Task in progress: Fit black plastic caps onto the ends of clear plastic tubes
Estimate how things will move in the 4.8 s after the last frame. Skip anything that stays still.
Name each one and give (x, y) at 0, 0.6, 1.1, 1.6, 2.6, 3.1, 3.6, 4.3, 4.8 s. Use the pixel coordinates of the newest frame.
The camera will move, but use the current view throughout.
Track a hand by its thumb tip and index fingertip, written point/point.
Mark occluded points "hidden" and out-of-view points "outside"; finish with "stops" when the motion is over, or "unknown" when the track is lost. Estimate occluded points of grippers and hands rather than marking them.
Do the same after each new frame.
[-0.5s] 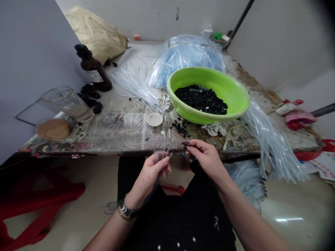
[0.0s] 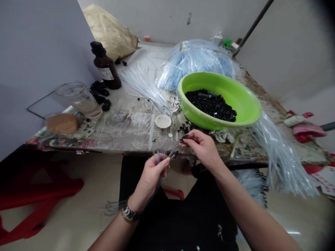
bundle of clear plastic tubes: (161, 159) (155, 158) (153, 158) (154, 158) (158, 158) (162, 161) (163, 162) (165, 165) (166, 165)
small black plastic cap: (184, 137) (170, 119) (166, 120) (164, 121) (176, 147) (177, 152) (178, 154) (180, 159) (181, 158)
left hand: (170, 159)/(168, 163) (163, 157)/(163, 160) (161, 157)/(161, 160) (161, 158)/(162, 161) (165, 160)/(164, 163) (169, 163)/(168, 167) (170, 164)/(169, 168) (172, 166)/(171, 174) (174, 167)/(173, 172)
right hand: (183, 140)/(186, 142) (172, 121)/(171, 124) (168, 119)/(167, 122) (165, 121)/(164, 123) (178, 148)/(181, 153) (179, 153)/(181, 159) (181, 154)/(183, 161) (183, 160)/(186, 166) (182, 160)/(185, 165)

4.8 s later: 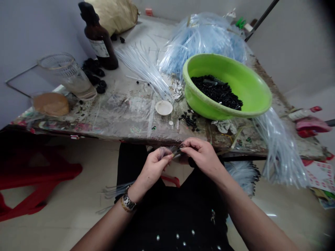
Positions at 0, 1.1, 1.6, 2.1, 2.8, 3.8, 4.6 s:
bundle of clear plastic tubes: (165, 153) (168, 156) (169, 154) (172, 156) (172, 156) (174, 159) (181, 167)
left hand: (174, 155)/(171, 159) (175, 158)/(173, 164) (176, 156)/(175, 161) (178, 159)/(176, 161) (179, 159)/(176, 159) (183, 162)/(179, 163) (187, 173)/(185, 177)
right hand: (182, 148)/(185, 154) (184, 153)/(187, 158) (186, 152)/(183, 154) (224, 128)/(235, 128) (225, 126)/(226, 126) (225, 142)/(225, 147) (195, 167)/(195, 174)

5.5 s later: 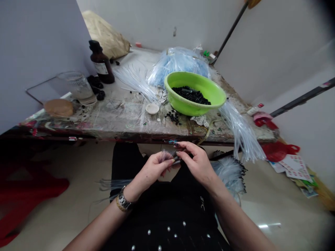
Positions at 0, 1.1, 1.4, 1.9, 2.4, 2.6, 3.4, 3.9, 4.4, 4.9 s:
bundle of clear plastic tubes: (166, 156) (164, 155) (161, 152) (159, 150) (155, 147) (153, 146) (149, 146) stops
small black plastic cap: hidden hidden hidden (179, 124) (177, 121) (171, 116) (158, 105) (155, 107) stops
left hand: (175, 161)/(171, 165) (170, 156)/(165, 161) (168, 151)/(164, 156) (166, 149)/(163, 154) (162, 145)/(159, 150) (160, 145)/(158, 150) (157, 143)/(155, 150) stops
right hand: (179, 152)/(175, 147) (176, 149)/(175, 154) (185, 128)/(183, 129) (180, 125)/(179, 125) (178, 122)/(177, 123) (172, 119)/(171, 119) (159, 107)/(158, 108) (156, 106)/(155, 108) stops

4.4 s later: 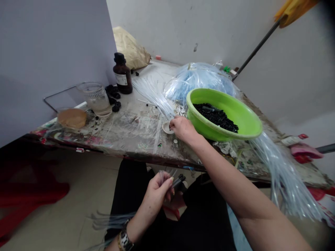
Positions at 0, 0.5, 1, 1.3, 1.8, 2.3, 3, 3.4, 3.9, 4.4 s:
bundle of clear plastic tubes: (165, 178) (166, 180) (169, 182) (172, 186) (172, 187) (174, 187) (176, 189) stops
small black plastic cap: (171, 128) (173, 128) (190, 165) (191, 172) (191, 173) (194, 175) (195, 178) (195, 180) stops
left hand: (175, 177)/(171, 183) (175, 179)/(171, 185) (176, 182)/(174, 188) (179, 186)/(176, 191) (179, 188)/(177, 194) (180, 190)/(180, 196) (181, 191)/(179, 198) (182, 191)/(181, 195) (182, 190)/(182, 197) (183, 191)/(183, 198)
right hand: (173, 127)/(171, 128) (176, 127)/(173, 130) (191, 167)/(194, 173) (194, 174)/(195, 179) (193, 176)/(195, 182) (195, 179)/(198, 183) (196, 180)/(199, 185) (197, 182)/(198, 187) stops

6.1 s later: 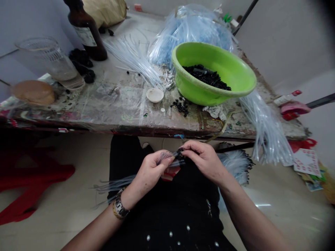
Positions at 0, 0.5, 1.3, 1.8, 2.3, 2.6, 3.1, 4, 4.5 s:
left hand: (174, 158)/(174, 163) (173, 158)/(172, 164) (174, 158)/(171, 166) (174, 159)/(172, 167) (172, 157)/(172, 160) (173, 157)/(168, 160) (172, 159)/(171, 163) (168, 155)/(166, 157) (166, 151)/(165, 156)
right hand: (183, 151)/(182, 155) (183, 155)/(185, 161) (185, 153)/(180, 151) (182, 156)/(184, 163) (181, 155)/(182, 160) (185, 148)/(179, 144) (176, 151)/(177, 157) (178, 148)/(174, 150) (186, 117)/(186, 116)

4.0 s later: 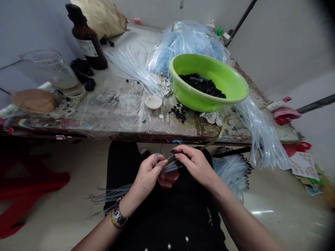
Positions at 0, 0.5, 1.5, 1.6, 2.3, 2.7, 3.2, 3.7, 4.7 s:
bundle of clear plastic tubes: (160, 162) (159, 160) (155, 158) (153, 157) (152, 156) (150, 156) (150, 157) (150, 157) (154, 159)
small black plastic cap: hidden (185, 121) (173, 108) (169, 106) (157, 100) (155, 101) (153, 105) (154, 104) (171, 145)
left hand: (167, 161)/(165, 164) (165, 158)/(164, 162) (162, 155)/(161, 160) (161, 155)/(161, 160) (160, 153)/(158, 157) (159, 153)/(157, 158) (159, 154)/(157, 159) (158, 154)/(157, 158) (161, 158)/(162, 159)
right hand: (177, 155)/(173, 157) (184, 123)/(184, 123) (174, 113)/(175, 114) (170, 109)/(171, 110) (159, 99)/(156, 102) (156, 99)/(156, 101) (154, 102)/(154, 105) (156, 101)/(156, 105) (174, 147)/(174, 152)

